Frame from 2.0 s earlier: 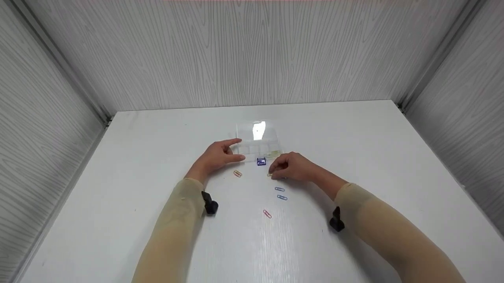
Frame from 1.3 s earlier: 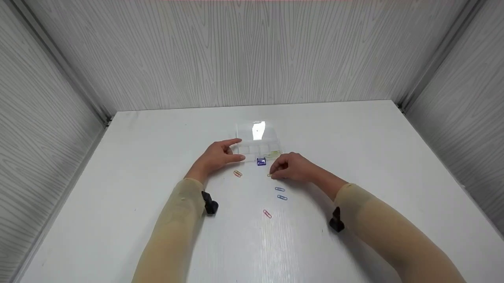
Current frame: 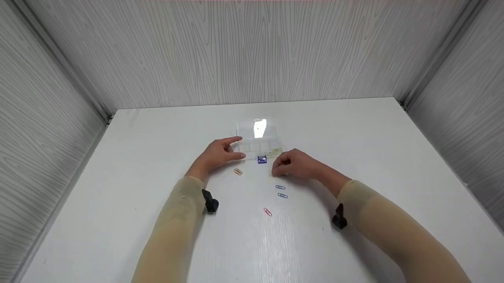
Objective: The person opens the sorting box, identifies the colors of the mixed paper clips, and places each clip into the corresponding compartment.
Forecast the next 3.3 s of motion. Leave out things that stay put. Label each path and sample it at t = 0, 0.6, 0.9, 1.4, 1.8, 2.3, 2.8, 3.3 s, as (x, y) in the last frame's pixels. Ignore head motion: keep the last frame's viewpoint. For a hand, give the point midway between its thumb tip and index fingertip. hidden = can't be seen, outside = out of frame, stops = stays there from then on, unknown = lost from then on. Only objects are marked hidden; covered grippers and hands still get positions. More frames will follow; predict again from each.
yellow paper clip: (274, 175) (271, 153) (270, 146) (269, 146) hidden hidden hidden hidden
right hand: (270, 169) (271, 149) (268, 141) (266, 140) (266, 136) (255, 142) (243, 166) (241, 172)

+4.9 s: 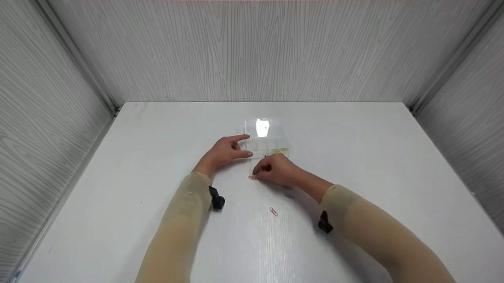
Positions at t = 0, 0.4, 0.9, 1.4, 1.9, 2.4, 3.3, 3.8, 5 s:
yellow paper clip: (252, 176) (252, 177) (253, 176) (257, 164) (271, 145) (279, 142) hidden hidden hidden
right hand: (250, 173) (252, 173) (252, 173) (257, 161) (271, 142) (278, 139) (281, 141) (284, 155) (289, 171)

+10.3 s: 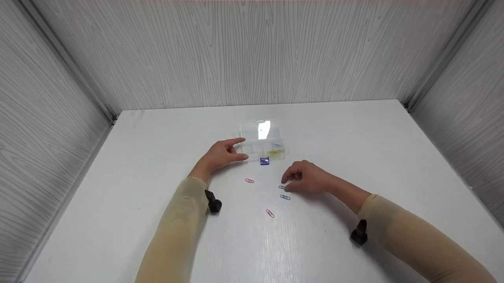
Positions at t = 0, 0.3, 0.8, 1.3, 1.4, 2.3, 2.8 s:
blue paper clip: (283, 187) (283, 185) (284, 186) (284, 186) (284, 185) (284, 150) (278, 136)
right hand: (280, 183) (281, 182) (282, 182) (284, 181) (284, 179) (282, 147) (277, 132)

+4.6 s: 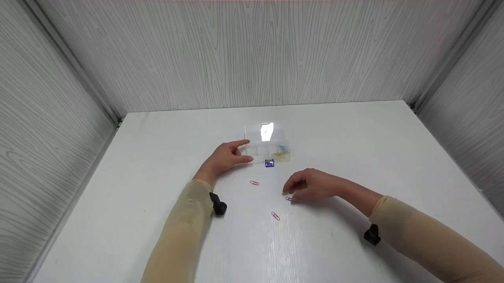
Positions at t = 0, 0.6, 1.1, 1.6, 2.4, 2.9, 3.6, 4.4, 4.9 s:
blue paper clip: (290, 199) (289, 199) (288, 199) (289, 196) (289, 174) (285, 146) (282, 143) hidden hidden
right hand: (285, 194) (284, 195) (285, 196) (287, 193) (287, 172) (284, 141) (280, 135) (279, 151) (275, 184)

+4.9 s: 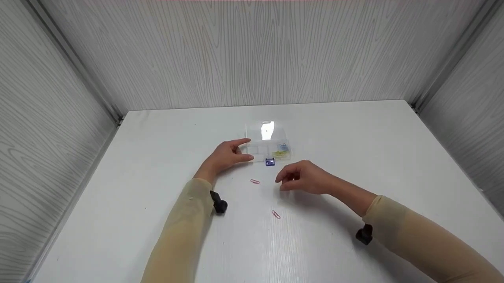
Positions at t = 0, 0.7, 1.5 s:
right hand: (276, 182) (270, 210) (270, 209)

